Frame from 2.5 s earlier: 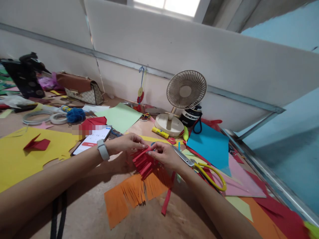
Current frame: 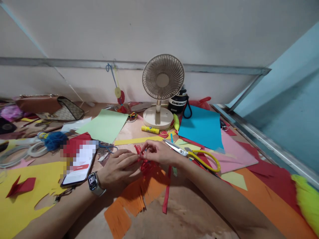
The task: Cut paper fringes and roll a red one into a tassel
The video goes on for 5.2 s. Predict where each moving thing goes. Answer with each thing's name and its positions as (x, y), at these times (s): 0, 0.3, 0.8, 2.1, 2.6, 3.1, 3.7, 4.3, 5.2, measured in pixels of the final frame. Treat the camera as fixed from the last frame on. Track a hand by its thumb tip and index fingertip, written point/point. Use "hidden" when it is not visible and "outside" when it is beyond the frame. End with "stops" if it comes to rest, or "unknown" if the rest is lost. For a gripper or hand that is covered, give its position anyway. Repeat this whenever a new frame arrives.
left hand: (137, 170)/(144, 170) (137, 169)/(144, 170) (137, 170)/(143, 167) (137, 166)/(141, 163) (137, 167)/(140, 161) (138, 167)/(142, 161) (136, 165)/(141, 161) (136, 160)/(140, 159) (144, 159)/(145, 152)

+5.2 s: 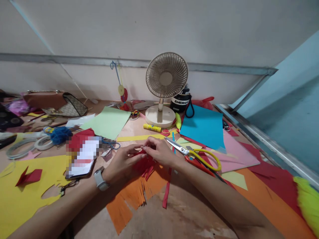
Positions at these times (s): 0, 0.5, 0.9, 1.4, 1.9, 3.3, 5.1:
red fringed paper: (146, 165) (144, 165) (144, 163) (143, 163) (145, 164) (141, 157) hidden
left hand: (146, 155)/(148, 149) (147, 156)/(148, 159) (147, 157)/(149, 158) (146, 157)/(147, 159) (145, 157)/(147, 157) (139, 152)/(143, 148) unknown
right hand: (143, 148)/(144, 149) (145, 144)/(146, 147) (148, 142)/(147, 144) (147, 141)/(147, 144) (145, 141)/(146, 144) (144, 141)/(146, 144) (149, 157)/(144, 157)

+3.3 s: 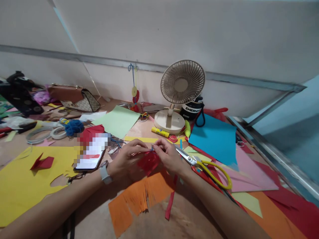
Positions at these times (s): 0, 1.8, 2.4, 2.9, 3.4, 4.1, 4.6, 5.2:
red fringed paper: (149, 161) hidden (142, 156) (144, 158) (144, 160) (143, 161) (145, 162) (146, 162)
blue yarn strand: (152, 150) (155, 147) (155, 147) (155, 146) (168, 146) (153, 159) (151, 160) (150, 163)
right hand: (153, 145)/(154, 148) (155, 161)/(150, 161) (154, 158)/(150, 160) (156, 171)/(148, 160) (154, 164)/(149, 160) (157, 165)/(157, 167) (154, 166)/(154, 167) (155, 166)/(151, 166)

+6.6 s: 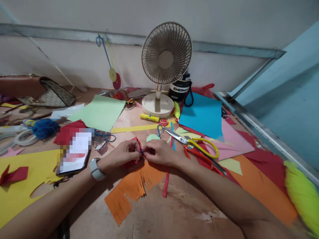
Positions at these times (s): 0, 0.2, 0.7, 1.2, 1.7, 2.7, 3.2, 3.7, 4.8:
left hand: (141, 156)/(139, 155) (141, 156)/(138, 155) (141, 156)/(137, 156) (143, 156)/(138, 156) (142, 155)/(141, 151) stops

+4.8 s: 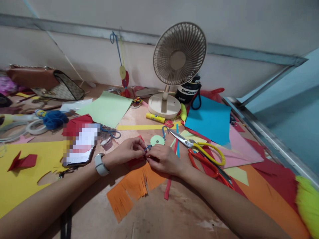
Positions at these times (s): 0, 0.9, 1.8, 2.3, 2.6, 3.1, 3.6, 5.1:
right hand: (149, 158)/(146, 159) (149, 157)/(146, 159) (151, 157)/(148, 158) (152, 153)/(149, 152) (151, 155)/(148, 152) (151, 155)/(147, 155) (152, 156)/(149, 156) (150, 154)/(146, 151)

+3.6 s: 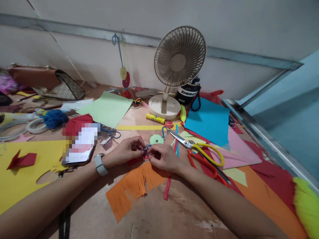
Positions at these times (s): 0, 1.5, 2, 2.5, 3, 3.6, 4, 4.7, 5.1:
red fringed paper: (140, 152) (140, 152) (140, 152) (140, 151) (140, 151) (136, 147) stops
left hand: (145, 154)/(146, 149) (147, 152)/(145, 149) (147, 152)/(146, 149) (148, 154)/(147, 151) (147, 152)/(147, 152) (147, 153)/(144, 156) stops

